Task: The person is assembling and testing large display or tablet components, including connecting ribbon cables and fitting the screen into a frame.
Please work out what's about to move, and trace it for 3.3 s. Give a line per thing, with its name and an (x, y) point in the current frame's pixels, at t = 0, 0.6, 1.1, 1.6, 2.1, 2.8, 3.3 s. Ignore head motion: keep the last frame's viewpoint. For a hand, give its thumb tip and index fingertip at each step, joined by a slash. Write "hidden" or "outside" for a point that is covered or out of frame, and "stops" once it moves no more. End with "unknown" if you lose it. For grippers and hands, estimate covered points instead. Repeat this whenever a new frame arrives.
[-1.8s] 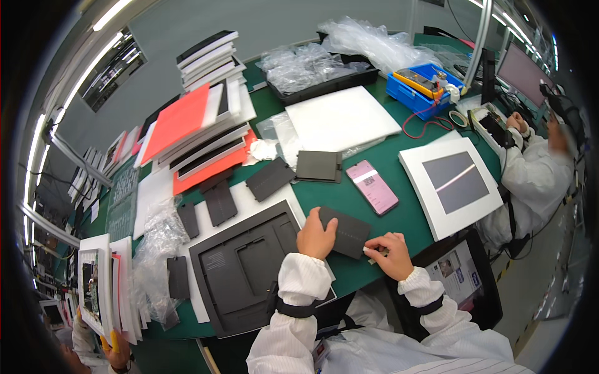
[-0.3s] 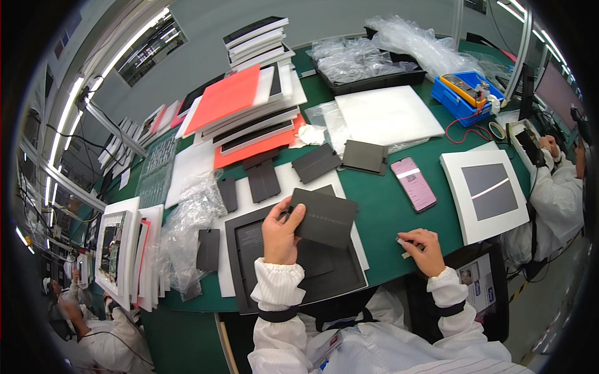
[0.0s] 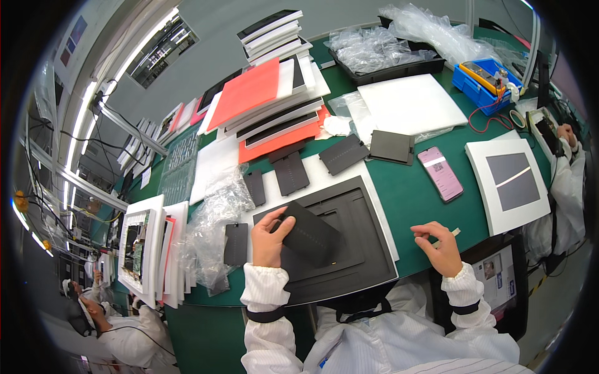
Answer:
black rectangular cover plate: (310, 234) (328, 239) (333, 239) (332, 237) (332, 239) (325, 241) (331, 238)
white-framed display with black back: (332, 243) (332, 243) (332, 243) (332, 243) (332, 243) (332, 243) (316, 240)
left hand: (293, 220)/(288, 209) (328, 224)/(324, 209) (335, 247)/(327, 226) (333, 246)/(325, 222) (332, 248)/(326, 221) (322, 255)/(315, 227) (308, 284)/(302, 263)
right hand: (419, 239)/(417, 229) (383, 259)/(378, 249) (357, 245)/(345, 232) (351, 232)/(336, 215) (344, 235)/(332, 217) (336, 238)/(327, 222) (379, 272)/(372, 254)

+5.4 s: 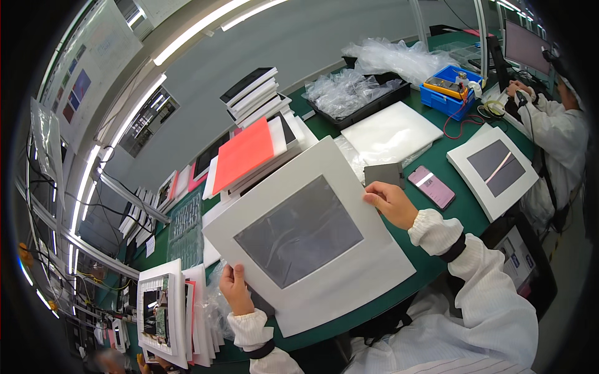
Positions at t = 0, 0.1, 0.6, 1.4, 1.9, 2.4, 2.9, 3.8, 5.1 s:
white-framed display with black back: (299, 232) (310, 247) (337, 268) (343, 268) stops
left hand: (237, 264)/(241, 261) (246, 270)/(253, 272) (282, 286)/(286, 290) (278, 292)/(276, 289) (281, 305)/(277, 300) (282, 305)/(280, 301) (286, 302)/(286, 298) (282, 300)/(280, 295) (275, 302)/(279, 299)
right hand: (366, 196)/(365, 196) (371, 208)/(375, 215) (384, 243)/(390, 242) (407, 243)/(409, 239) (412, 262)/(417, 258) (409, 258)/(415, 256) (414, 254)/(416, 253) (404, 254)/(408, 252) (403, 248)/(407, 248)

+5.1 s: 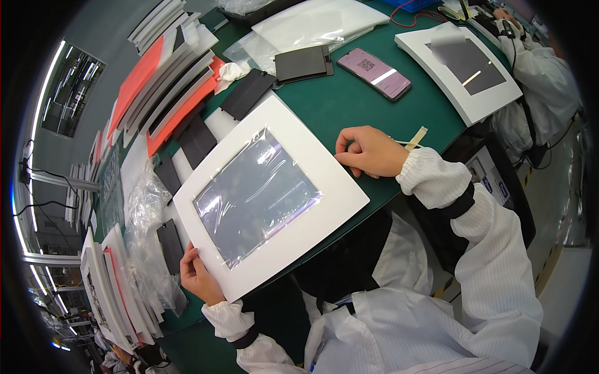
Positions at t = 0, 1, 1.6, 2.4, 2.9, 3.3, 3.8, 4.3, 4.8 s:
left hand: (193, 254)/(196, 250) (198, 248)/(198, 243) (186, 181)/(184, 177) (383, 247)/(371, 185) (350, 241)/(358, 214) (354, 313)/(355, 306) (357, 302)/(360, 300) (178, 241)/(186, 239) (184, 239)/(190, 238)
right hand: (341, 160)/(346, 159) (344, 141)/(347, 137) (385, 106)/(379, 99) outside (280, 94)/(273, 85) (253, 325)/(260, 303) (277, 363)/(251, 349) (327, 100)/(336, 97) (326, 127)/(329, 129)

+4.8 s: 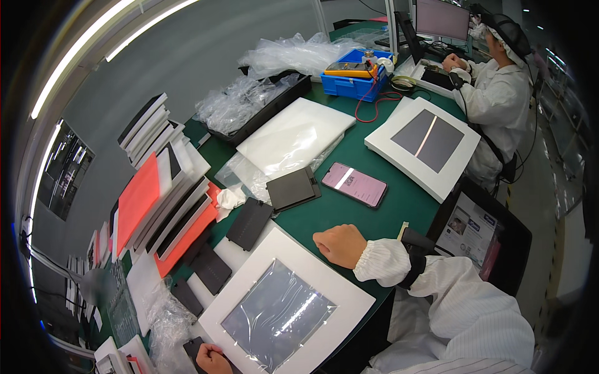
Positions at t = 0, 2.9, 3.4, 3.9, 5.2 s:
right hand: (322, 244)/(325, 245) (318, 248)/(322, 249) (319, 249)/(323, 249) (322, 248)/(326, 249) (336, 224)/(346, 224)

